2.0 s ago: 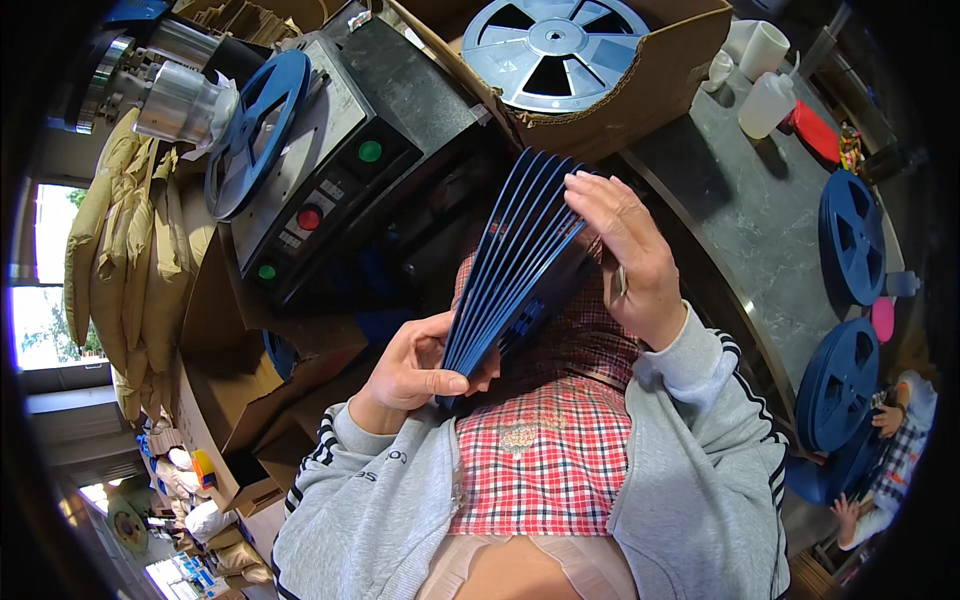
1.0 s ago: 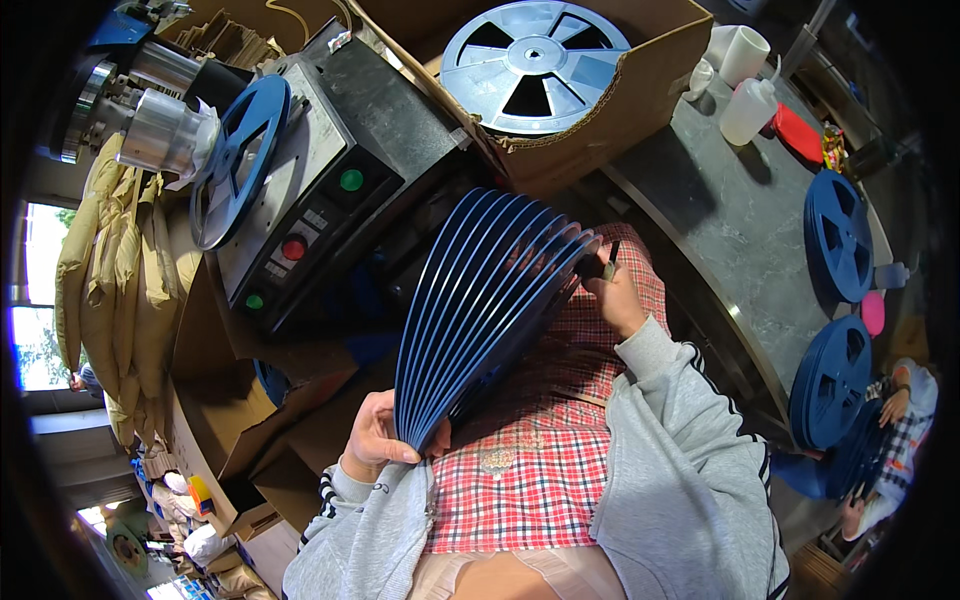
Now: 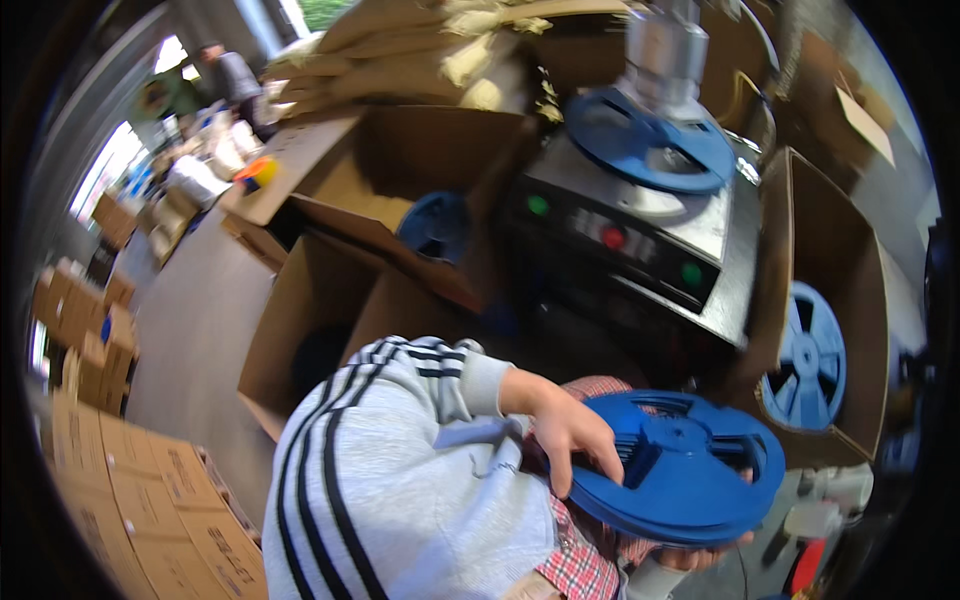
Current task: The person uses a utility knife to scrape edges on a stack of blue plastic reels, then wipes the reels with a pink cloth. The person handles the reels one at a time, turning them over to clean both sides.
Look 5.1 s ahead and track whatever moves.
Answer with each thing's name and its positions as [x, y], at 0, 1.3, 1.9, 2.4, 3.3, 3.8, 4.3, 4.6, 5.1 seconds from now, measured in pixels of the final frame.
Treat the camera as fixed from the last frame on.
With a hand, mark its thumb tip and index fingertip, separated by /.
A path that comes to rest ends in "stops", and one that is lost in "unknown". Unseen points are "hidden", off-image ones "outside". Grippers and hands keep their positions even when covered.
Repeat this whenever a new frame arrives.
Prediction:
stack of blue plastic reels: [675, 465] [695, 465] [714, 444] [688, 449] stops
utility knife: hidden [636, 506] [699, 525] [689, 523] [679, 515] [681, 513] stops
left hand: [554, 504]/[606, 502] [706, 423]/[692, 472] [664, 471]/[676, 454] [618, 488]/[627, 469] [612, 487]/[622, 463] stops
right hand: [732, 522]/[737, 483] [601, 506]/[617, 468] [701, 545]/[688, 504] [682, 535]/[707, 504] [673, 528]/[699, 497] stops

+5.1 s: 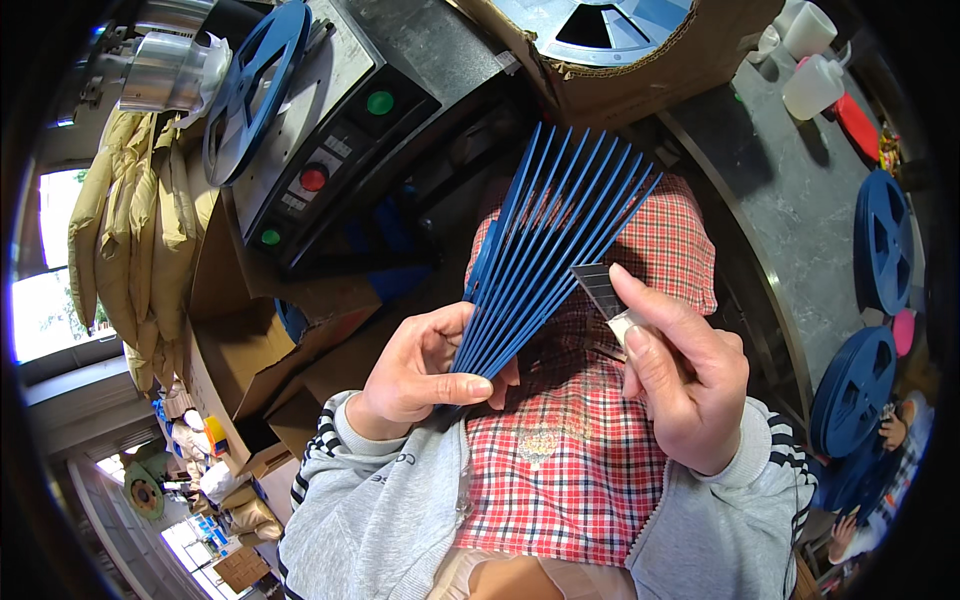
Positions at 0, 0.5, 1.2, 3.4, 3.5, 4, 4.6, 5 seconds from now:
utility knife: [617, 316] [628, 304] [602, 324] [595, 295] [578, 321] [566, 345] [577, 313] [578, 318]
right hand: [622, 345]/[607, 284] [648, 323]/[625, 263] [627, 334]/[606, 280] [616, 318]/[595, 258] [607, 329]/[583, 274] [599, 347]/[573, 289] [607, 329]/[577, 268] [600, 340]/[568, 284]

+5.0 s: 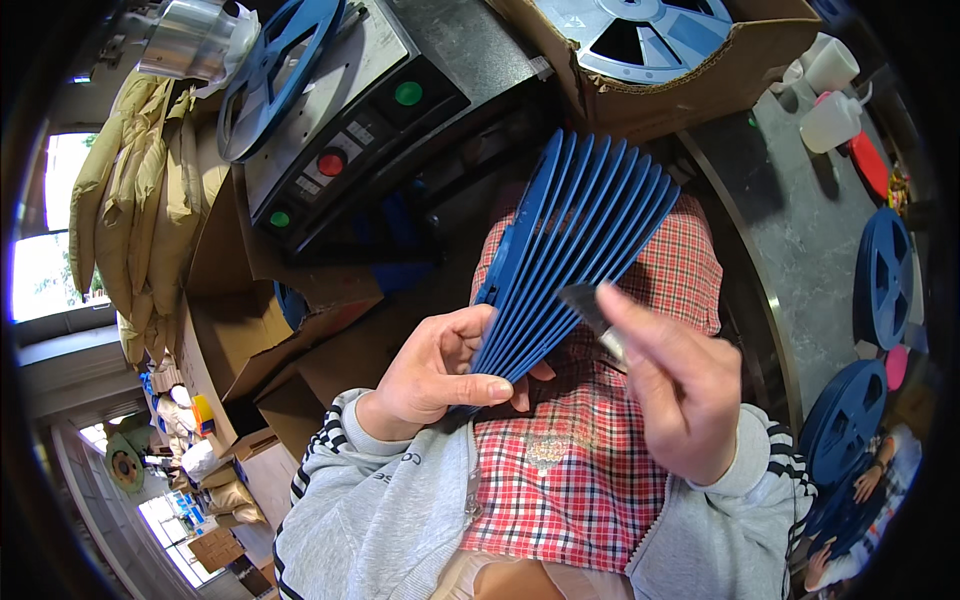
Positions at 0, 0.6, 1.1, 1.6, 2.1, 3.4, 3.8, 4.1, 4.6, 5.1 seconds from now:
utility knife: [606, 333] [611, 314] [595, 330] [541, 380] [548, 383] [614, 303] [610, 301] [604, 308] [603, 308] [594, 297]
left hand: [507, 393]/[531, 328] [510, 394]/[534, 326] [508, 394]/[533, 333] [490, 386]/[517, 322] [498, 385]/[524, 321] [514, 380]/[534, 311] [509, 375]/[519, 310] [504, 369]/[520, 312] stops
right hand: [624, 356]/[601, 300] [633, 331]/[610, 274] [624, 347]/[596, 290] [565, 383]/[579, 371] [569, 381]/[583, 365] [641, 320]/[618, 261] [636, 316]/[613, 258] [630, 323]/[607, 264] [624, 328]/[601, 267] [622, 320]/[596, 257]

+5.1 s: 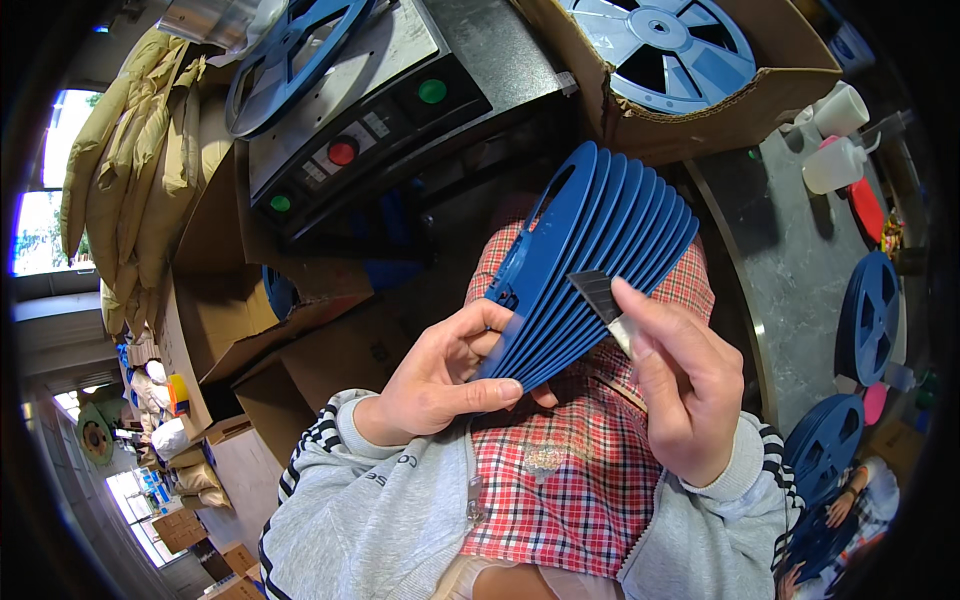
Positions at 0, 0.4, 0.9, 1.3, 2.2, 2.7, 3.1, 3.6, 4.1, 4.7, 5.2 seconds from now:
utility knife: [615, 322] [610, 334] [606, 327] [605, 329] [581, 358] [592, 333] [577, 354] [584, 330] [572, 350] [557, 376] [536, 395]
left hand: [517, 388]/[529, 333] [514, 385]/[527, 329] [500, 376]/[522, 316] [500, 380]/[523, 317] [499, 377]/[520, 316] [499, 377]/[520, 317] [498, 376]/[520, 318] [501, 375]/[523, 317] [504, 374]/[524, 320] [503, 379]/[520, 315] [512, 391]/[534, 314]
right hand: [637, 346]/[623, 286] [638, 349]/[615, 296] [628, 343]/[612, 283] [621, 348]/[609, 287] [609, 365]/[589, 314] [610, 353]/[592, 296] [604, 361]/[581, 310] [605, 354]/[587, 293] [594, 365]/[571, 311] [570, 392]/[557, 328] [557, 387]/[571, 378]

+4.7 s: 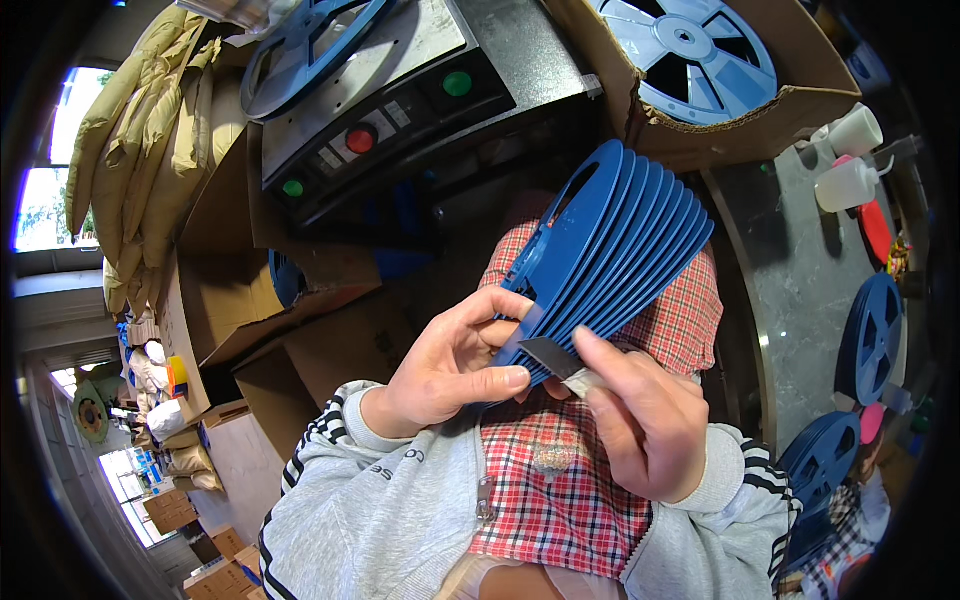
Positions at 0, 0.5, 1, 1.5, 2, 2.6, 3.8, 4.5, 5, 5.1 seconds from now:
utility knife: [578, 379] [555, 399] [692, 231] [649, 295] [708, 235] [660, 344] [657, 326] [665, 313] [661, 324] [637, 351]
left hand: [522, 381]/[540, 316] [530, 393]/[554, 315] [531, 401]/[553, 322] [532, 385]/[552, 304] [536, 392]/[550, 309] [543, 401]/[562, 326] stops
right hand: [588, 396]/[583, 333] [576, 391]/[592, 382] [699, 260]/[695, 247] [646, 311]/[664, 303] [703, 268]/[704, 258] [668, 361]/[668, 308] [671, 341]/[667, 292] [678, 336]/[676, 282] [675, 343]/[671, 291] [659, 359]/[649, 312]

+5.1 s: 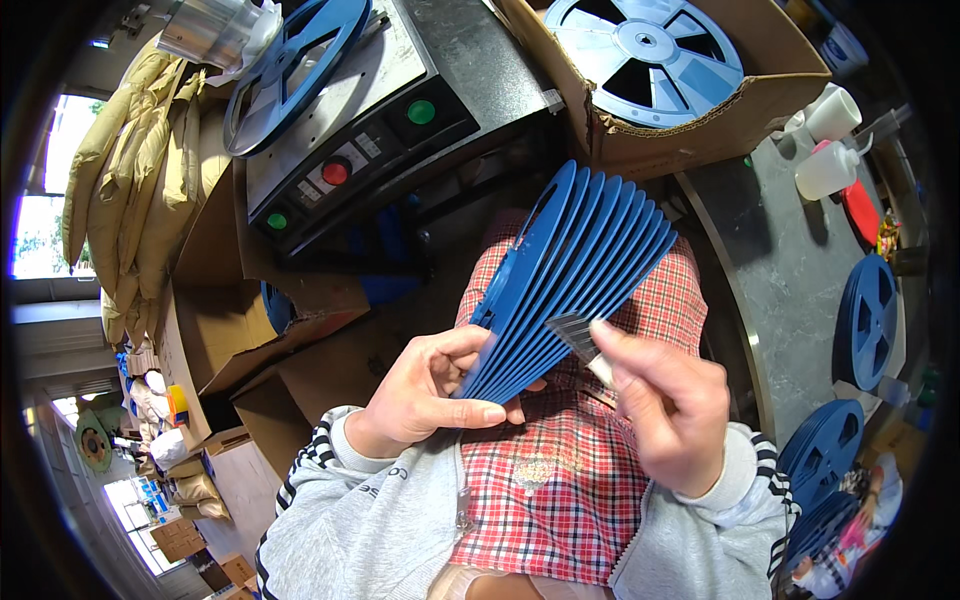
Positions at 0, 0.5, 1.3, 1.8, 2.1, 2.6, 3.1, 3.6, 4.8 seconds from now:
stack of blue plastic reels: [559, 276] [554, 284] [644, 298] [622, 280] [607, 261] [617, 281] [603, 277] [610, 291] [606, 287]
utility knife: [595, 361] [586, 368] [624, 388] [653, 386] [650, 383] [646, 380] [621, 379] [645, 375] [674, 358]
left hand: [504, 418]/[522, 347] [505, 421]/[524, 353] [527, 324]/[546, 289] [534, 307]/[541, 274] [494, 302]/[497, 268] [526, 337]/[530, 291] [511, 344]/[513, 295] [527, 356]/[536, 301] [545, 412]/[558, 343]
right hand: [621, 368]/[604, 323] [615, 373]/[594, 326] [628, 406]/[623, 368] [658, 405]/[649, 367] [596, 466]/[580, 434] [646, 403]/[644, 360] [627, 401]/[626, 358] [652, 393]/[656, 348] [687, 379]/[689, 327]

